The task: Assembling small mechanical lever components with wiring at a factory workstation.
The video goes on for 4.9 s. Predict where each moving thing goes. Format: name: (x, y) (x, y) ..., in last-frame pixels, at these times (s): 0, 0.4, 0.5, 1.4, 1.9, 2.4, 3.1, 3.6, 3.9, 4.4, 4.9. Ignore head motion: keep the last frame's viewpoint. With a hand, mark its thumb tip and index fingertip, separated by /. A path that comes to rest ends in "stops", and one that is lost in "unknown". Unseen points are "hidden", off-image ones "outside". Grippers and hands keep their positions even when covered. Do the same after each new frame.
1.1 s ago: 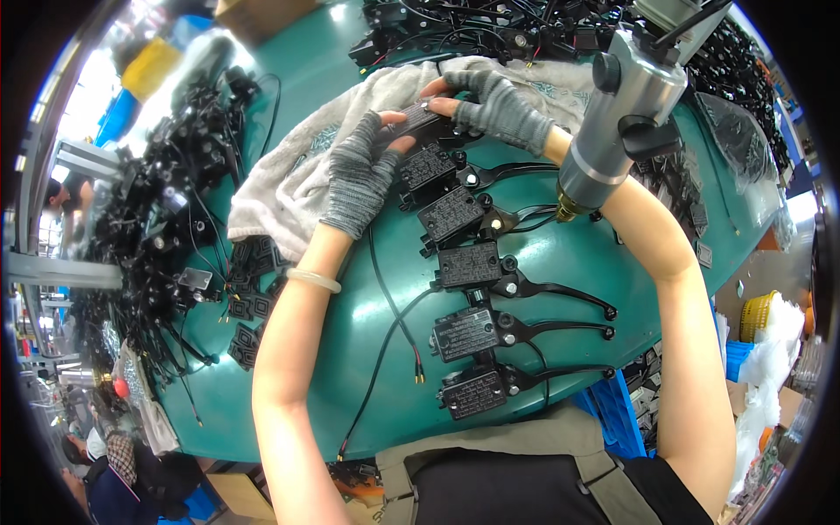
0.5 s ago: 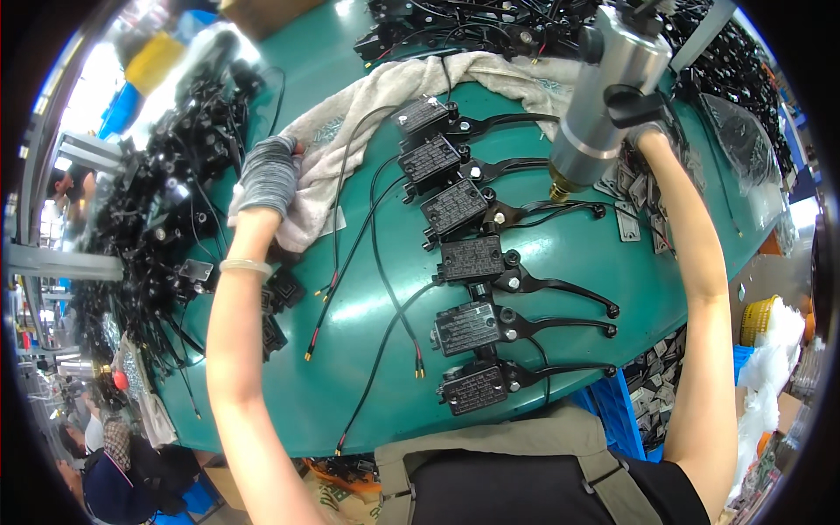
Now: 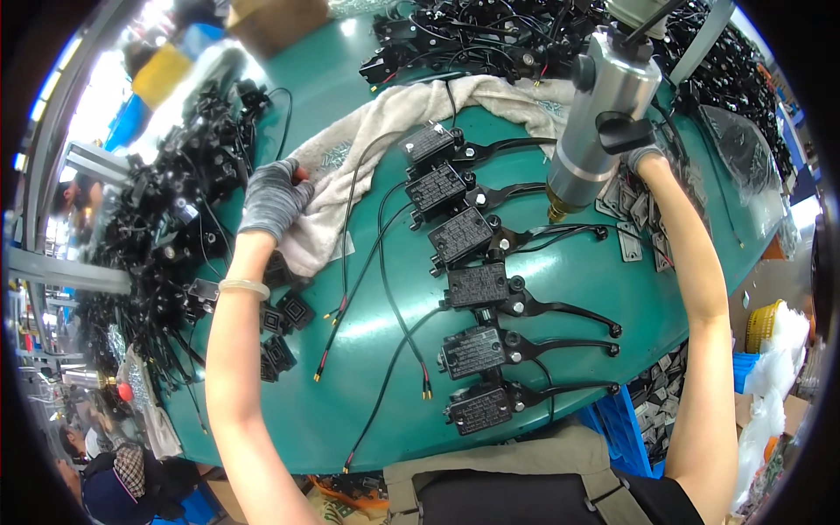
small silver screw: hidden hidden hidden hidden (426, 168) (442, 168) (449, 171) stops
small silver screw: hidden hidden hidden hidden hidden hidden hidden hidden (354, 170) (440, 240) (433, 248)
left hand: (304, 184)/(299, 177) (296, 181)/(295, 175) (295, 180)/(293, 174) (416, 182)/(408, 188) (413, 182)/(408, 186) (410, 187)/(411, 178) (360, 178)/(364, 170) (303, 174)/(302, 168) (346, 178)/(346, 170) (431, 244)/(432, 231) (444, 257)/(436, 238)
right hand: (593, 129)/(596, 121) (599, 133)/(601, 121) (599, 135)/(602, 126) (587, 130)/(590, 124) (456, 168)/(425, 164) (457, 179)/(434, 162) (550, 147)/(547, 139) (559, 147)/(557, 134) (498, 190)/(493, 177) (488, 233)/(462, 211) (479, 219)/(464, 203)

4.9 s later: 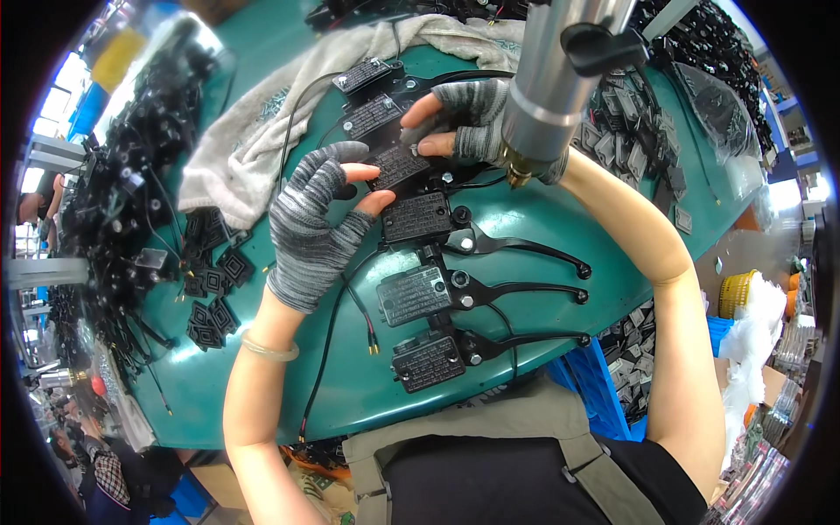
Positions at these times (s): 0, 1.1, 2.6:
left hand: (386, 195)/(375, 173) (262, 122)/(264, 112) (384, 210)/(383, 211)
right hand: (424, 152)/(407, 136) (547, 77)/(545, 64) (592, 166)/(586, 146)

